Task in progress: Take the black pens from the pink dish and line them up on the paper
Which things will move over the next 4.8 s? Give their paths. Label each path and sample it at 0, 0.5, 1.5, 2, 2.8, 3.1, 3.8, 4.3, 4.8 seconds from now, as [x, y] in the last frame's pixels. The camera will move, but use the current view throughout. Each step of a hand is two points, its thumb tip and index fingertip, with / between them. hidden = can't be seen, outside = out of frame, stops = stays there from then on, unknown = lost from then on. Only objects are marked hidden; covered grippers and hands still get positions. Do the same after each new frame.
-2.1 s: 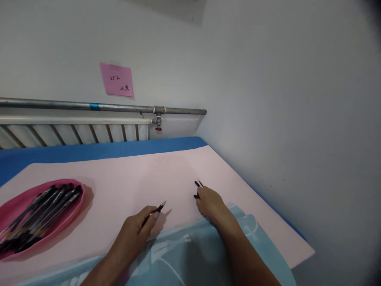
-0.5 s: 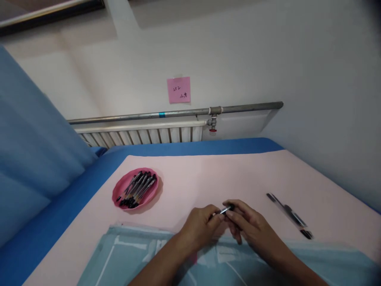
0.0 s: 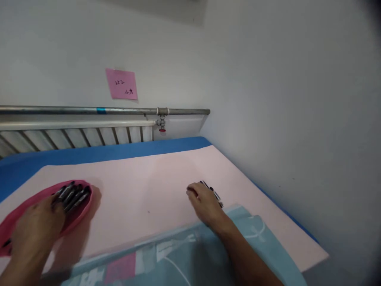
black pen with clear barrel: [210, 191] [202, 189] [156, 213] [146, 201] [157, 208] stops
thin ink refill: hidden hidden [168, 210] [161, 206] [185, 187] [184, 188] stops
clear and black pen cap: [215, 193] [203, 195] [175, 199] [173, 206] stops
right hand: [189, 190]/[186, 191] [208, 195]/[204, 192] [177, 199]/[176, 198] [173, 218]/[167, 215] [179, 191]/[180, 191] stops

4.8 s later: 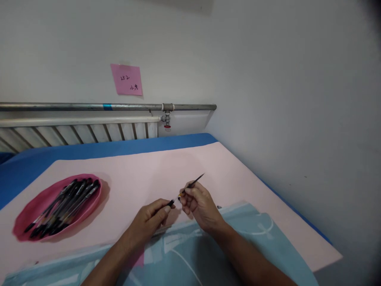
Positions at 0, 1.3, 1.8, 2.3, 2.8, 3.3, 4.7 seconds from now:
black pen with clear barrel: [168, 205] [160, 204] [158, 201] [164, 202] stops
thin ink refill: [190, 186] [167, 193] [164, 191] hidden hidden hidden hidden
small pen tip cone: [219, 207] hidden [159, 186] [166, 194] [163, 197] [160, 199] [160, 199]
left hand: [171, 206]/[175, 208] [160, 202]/[166, 206] [158, 200]/[165, 204] [165, 202]/[169, 208] [164, 202]/[169, 209] [163, 202]/[167, 212] [163, 203]/[166, 213]
right hand: [186, 189]/[187, 189] [221, 206]/[216, 208] [171, 182]/[167, 181] [172, 194]/[170, 192] [168, 197]/[169, 193] [166, 196]/[167, 198] [167, 195]/[166, 197]

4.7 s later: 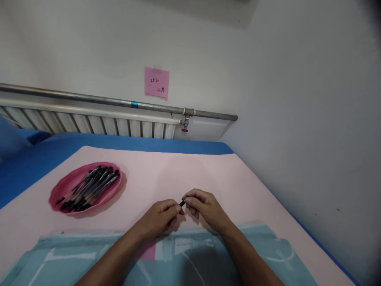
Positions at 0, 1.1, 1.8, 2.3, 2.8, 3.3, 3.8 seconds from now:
black pen with clear barrel: [181, 205] [176, 206] [174, 211] [182, 221] [179, 228] stops
clear and black pen cap: hidden [196, 190] [182, 206] [187, 221] hidden hidden hidden
left hand: [182, 204]/[182, 215] [180, 207]/[185, 208] [181, 211]/[182, 213] [184, 227]/[188, 224] [179, 235]/[183, 239] [178, 235]/[181, 243] [178, 236]/[184, 241]
right hand: [186, 198]/[184, 200] [195, 192]/[193, 183] [182, 207]/[182, 211] [177, 235]/[174, 225] [165, 238]/[164, 220] [166, 232]/[170, 226] [166, 234]/[166, 223]

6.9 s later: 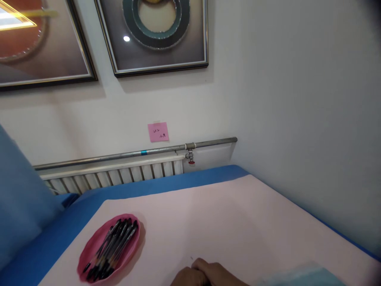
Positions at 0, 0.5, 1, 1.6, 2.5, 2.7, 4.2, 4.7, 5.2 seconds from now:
black pen with clear barrel: hidden hidden hidden [183, 254] [195, 249] [197, 250] [205, 236] [205, 238] [189, 260]
clear and black pen cap: hidden hidden hidden [178, 226] [183, 239] [184, 240] [195, 224] [193, 223] [176, 235]
right hand: outside/[192, 280] outside/[191, 278] [197, 283]/[191, 268] [184, 263]/[186, 256] [197, 255]/[196, 258] [198, 254]/[197, 258] [206, 236]/[202, 236] [206, 237]/[203, 237] [206, 241]/[199, 235]

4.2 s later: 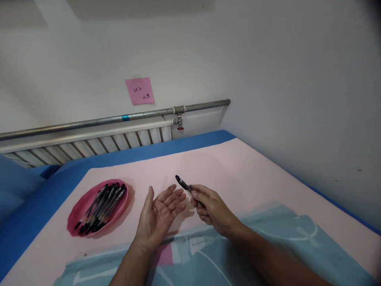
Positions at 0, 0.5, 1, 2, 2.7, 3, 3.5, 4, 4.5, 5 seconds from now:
black pen with clear barrel: [190, 191] [191, 192] [175, 211] [164, 219] [166, 220] [165, 220] [166, 222] [165, 220] [164, 219] [161, 219]
clear and black pen cap: [181, 182] [180, 182] [162, 193] [164, 197] [166, 197] [166, 197] [166, 196] [167, 196] [165, 195] [163, 194]
left hand: [154, 186]/[175, 185] [154, 187]/[178, 186] [165, 191]/[170, 191] [176, 198]/[175, 197] [177, 200]/[176, 194] [176, 200]/[176, 195] [177, 198]/[178, 197] [179, 200]/[179, 197] [174, 196]/[177, 193] [173, 196]/[174, 197]
right hand: [191, 191]/[188, 191] [192, 192]/[189, 192] [192, 195]/[185, 191] [187, 218]/[171, 195] [185, 218]/[173, 196] [185, 218]/[173, 197] [189, 216]/[174, 197] [185, 219]/[173, 198] [185, 223]/[174, 200] [199, 180]/[184, 185]

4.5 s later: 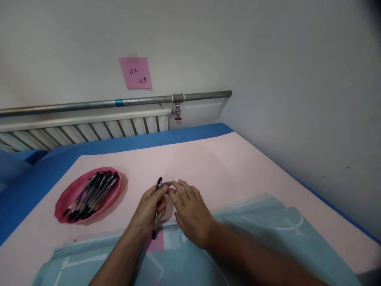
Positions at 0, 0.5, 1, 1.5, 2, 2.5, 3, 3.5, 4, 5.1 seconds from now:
black pen with clear barrel: [157, 208] [154, 208] [163, 214] stops
clear and black pen cap: [159, 184] [157, 184] [168, 189] [167, 189] [166, 187] stops
left hand: [169, 186]/[172, 183] [167, 185]/[168, 187] [178, 192]/[179, 198] [177, 191]/[178, 196] [174, 189]/[173, 195] [172, 189]/[171, 196] [172, 189]/[172, 195] [176, 190]/[176, 193] [176, 189]/[172, 195] [173, 187]/[172, 195]
right hand: [178, 212]/[168, 190] [195, 171]/[179, 175] [200, 169]/[183, 173] [203, 168]/[186, 172] [203, 169]/[186, 173] [203, 168]/[184, 173] [205, 166]/[186, 174] [202, 168]/[187, 173] [202, 170]/[185, 175] [199, 174]/[185, 177]

